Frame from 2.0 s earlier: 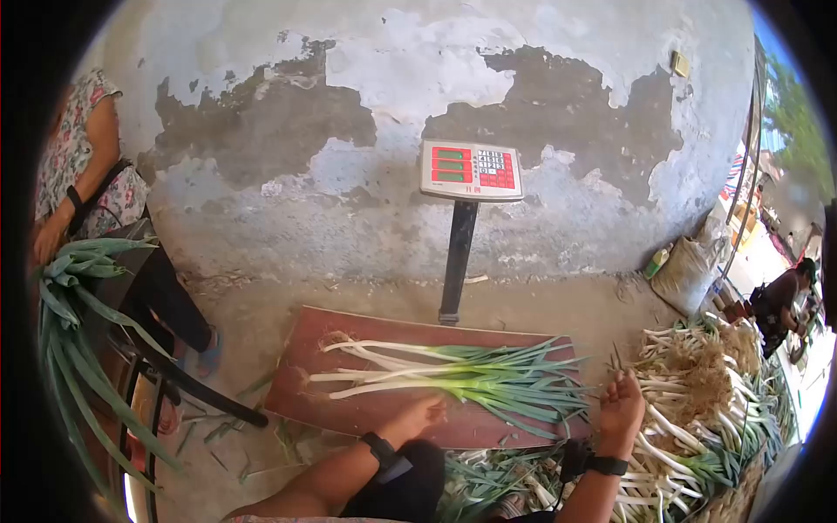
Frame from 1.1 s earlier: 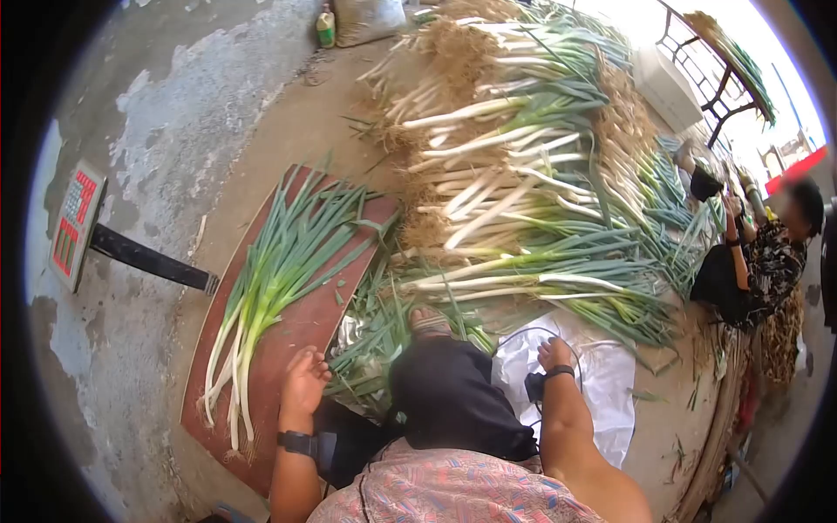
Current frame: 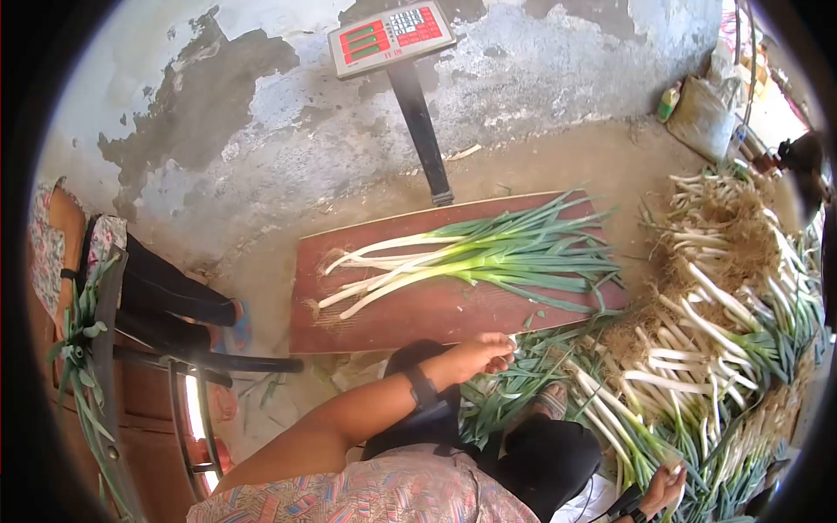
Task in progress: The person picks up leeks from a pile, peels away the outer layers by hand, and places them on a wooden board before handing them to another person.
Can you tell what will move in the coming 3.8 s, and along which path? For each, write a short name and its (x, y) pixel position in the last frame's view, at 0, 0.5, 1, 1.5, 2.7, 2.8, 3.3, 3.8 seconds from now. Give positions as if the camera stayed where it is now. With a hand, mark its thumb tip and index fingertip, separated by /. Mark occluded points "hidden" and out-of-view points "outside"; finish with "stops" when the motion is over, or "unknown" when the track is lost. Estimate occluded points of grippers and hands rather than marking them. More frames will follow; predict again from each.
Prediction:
pair of leeks with white stalks: (645, 456) (681, 325) (565, 284) (543, 280) (546, 285) (546, 286) (558, 284) (550, 280)
left hand: (510, 346)/(515, 349) (552, 320)/(569, 292) (382, 262)/(388, 256) (361, 277)/(359, 263) (464, 290)/(463, 282) (453, 283)/(451, 276) (325, 252)/(332, 251) (327, 278)/(330, 275)
right hand: (682, 464)/(681, 458) (607, 306)/(627, 301) (574, 276)/(566, 253) (583, 273)/(591, 261) (553, 284)/(562, 266) (558, 285)/(565, 269) (594, 286)/(603, 268) (591, 282)/(600, 264)

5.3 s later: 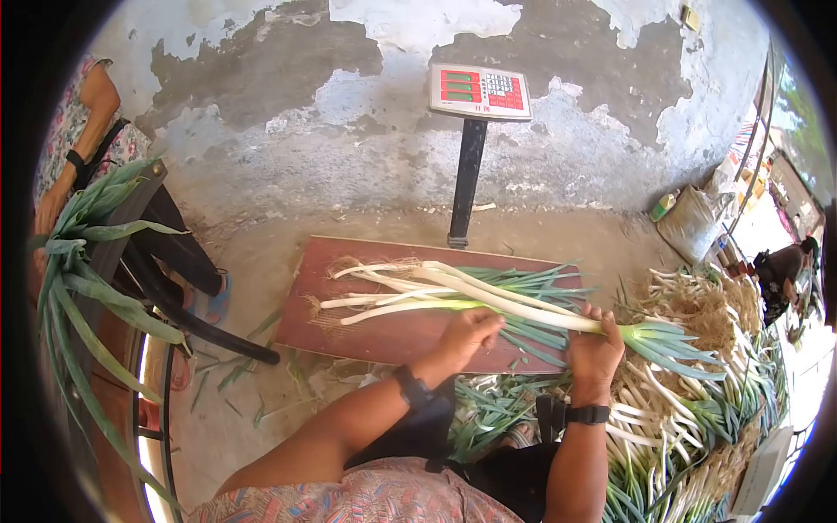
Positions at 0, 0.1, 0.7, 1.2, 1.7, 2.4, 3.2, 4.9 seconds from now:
pair of leeks with white stalks: (565, 320) (569, 322) (569, 326) (568, 323) (564, 322) (549, 329) (460, 299) (460, 299)
left hand: (501, 319)/(501, 329) (472, 302)/(471, 308) (438, 285)/(437, 276) (396, 262)/(401, 269) (485, 312)/(482, 302) (419, 297)/(429, 294) (432, 326)/(441, 330) (479, 371)/(490, 373)
right hand: (605, 320)/(608, 316) (610, 322)/(614, 317) (608, 325)/(613, 315) (608, 320)/(612, 316) (599, 319)/(605, 316) (579, 319)/(576, 318) (535, 312)/(529, 308) outside

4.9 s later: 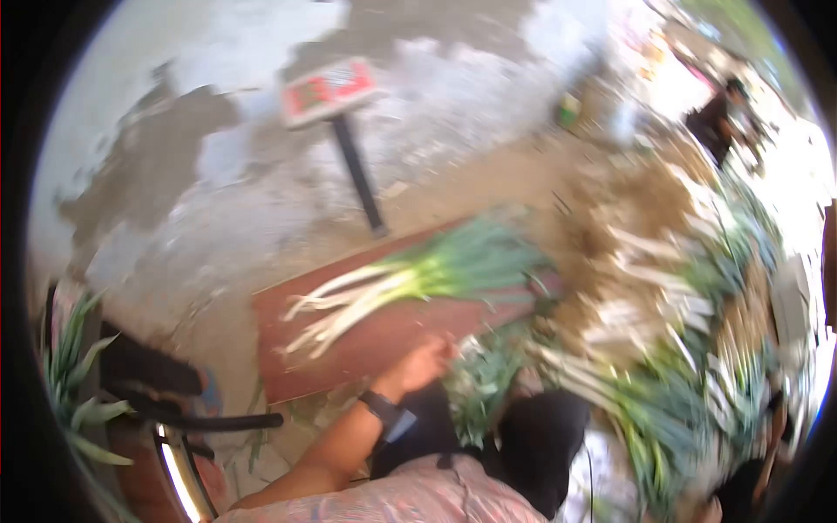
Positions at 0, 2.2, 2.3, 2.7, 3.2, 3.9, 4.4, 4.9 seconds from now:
long leek with splayed green leaves: hidden hidden hidden (581, 272) (635, 293) (683, 314) (612, 258) (449, 335)

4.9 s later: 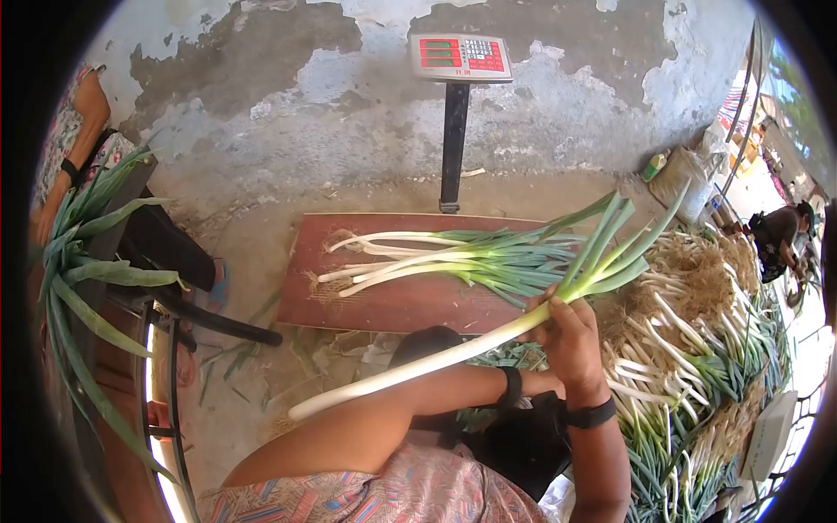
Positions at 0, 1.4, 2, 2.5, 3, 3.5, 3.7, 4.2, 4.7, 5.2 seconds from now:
long leek with splayed green leaves: (517, 327) (517, 296) (554, 260) (555, 273) (550, 274) (553, 272) (549, 275) (548, 268) (548, 277) (543, 273)
left hand: (570, 404)/(571, 398) (543, 373)/(548, 365) (497, 246)/(505, 246) (510, 269)/(511, 258) (498, 254)/(500, 253) (527, 271)/(530, 263) (531, 281)/(533, 267) (512, 259)/(517, 259) (508, 261)/(511, 265) (551, 288)/(551, 289)
right hand: (562, 299)/(550, 295) (551, 275)/(545, 266) (609, 268)/(607, 258) (597, 281)/(601, 275) (589, 282)/(591, 275) (580, 276)/(569, 275) (575, 279)/(565, 281) (577, 292)/(575, 290) (591, 280)/(577, 266) (584, 278)/(576, 268)

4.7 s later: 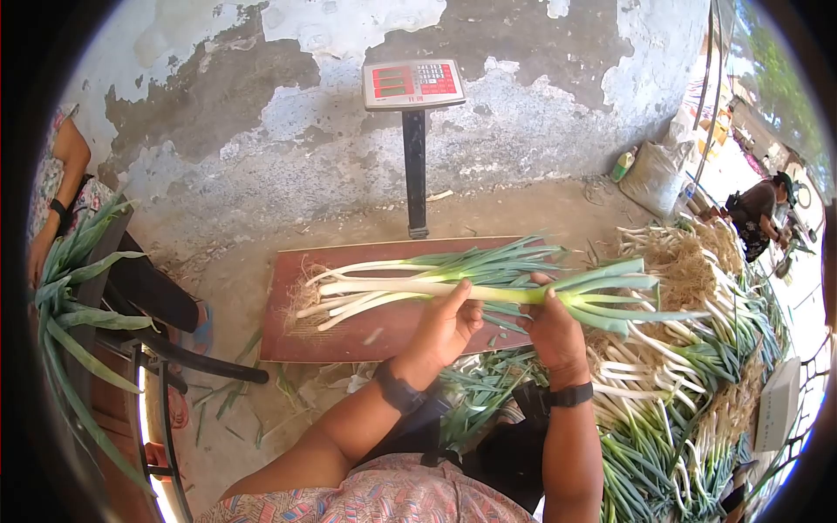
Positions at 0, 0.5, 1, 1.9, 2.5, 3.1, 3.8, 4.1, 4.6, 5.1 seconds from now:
long leek with splayed green leaves: (507, 294) (502, 291) (514, 276) (518, 280) (513, 290) (514, 295) (512, 285) stops
left hand: (464, 283)/(469, 287) (511, 305)/(512, 306) (471, 287)/(471, 281) (452, 273)/(459, 280) (480, 286)/(483, 279) (462, 277)/(469, 281) (457, 292)/(462, 281) (423, 274)/(434, 267) (421, 271)/(427, 272) (391, 265)/(397, 264)
right hand: (552, 292)/(538, 279) (544, 291)/(536, 282) (565, 284)/(550, 284) (558, 292)/(556, 285) (550, 294)/(548, 288) (539, 306)/(545, 300) (560, 295)/(560, 291) (564, 295)/(564, 291) (548, 295)/(547, 287) (557, 295)/(557, 287)

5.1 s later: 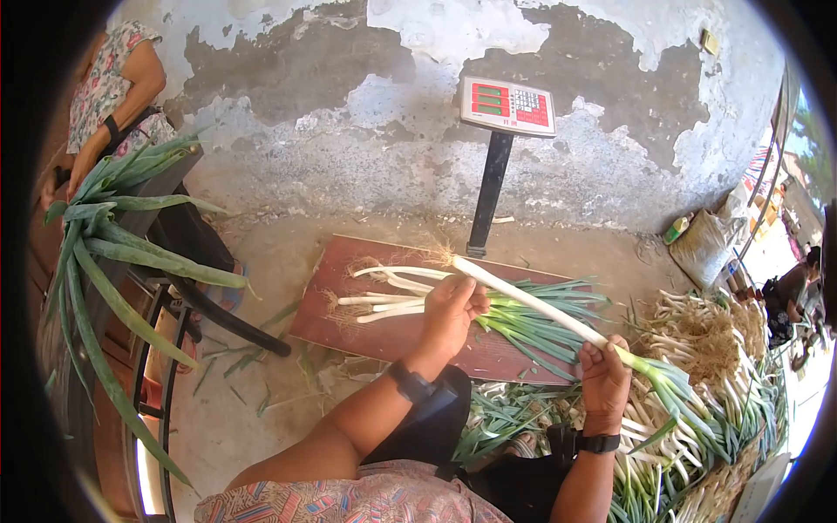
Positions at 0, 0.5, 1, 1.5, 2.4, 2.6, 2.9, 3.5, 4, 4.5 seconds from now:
left hand: (469, 281)/(474, 281) (438, 277)/(439, 274) (452, 279)/(447, 268) (465, 296)/(470, 287) (443, 274)/(445, 281) (455, 288)/(454, 283) (456, 292)/(453, 291) (453, 295)/(451, 296) (449, 290)/(453, 291) (448, 289)/(448, 292)

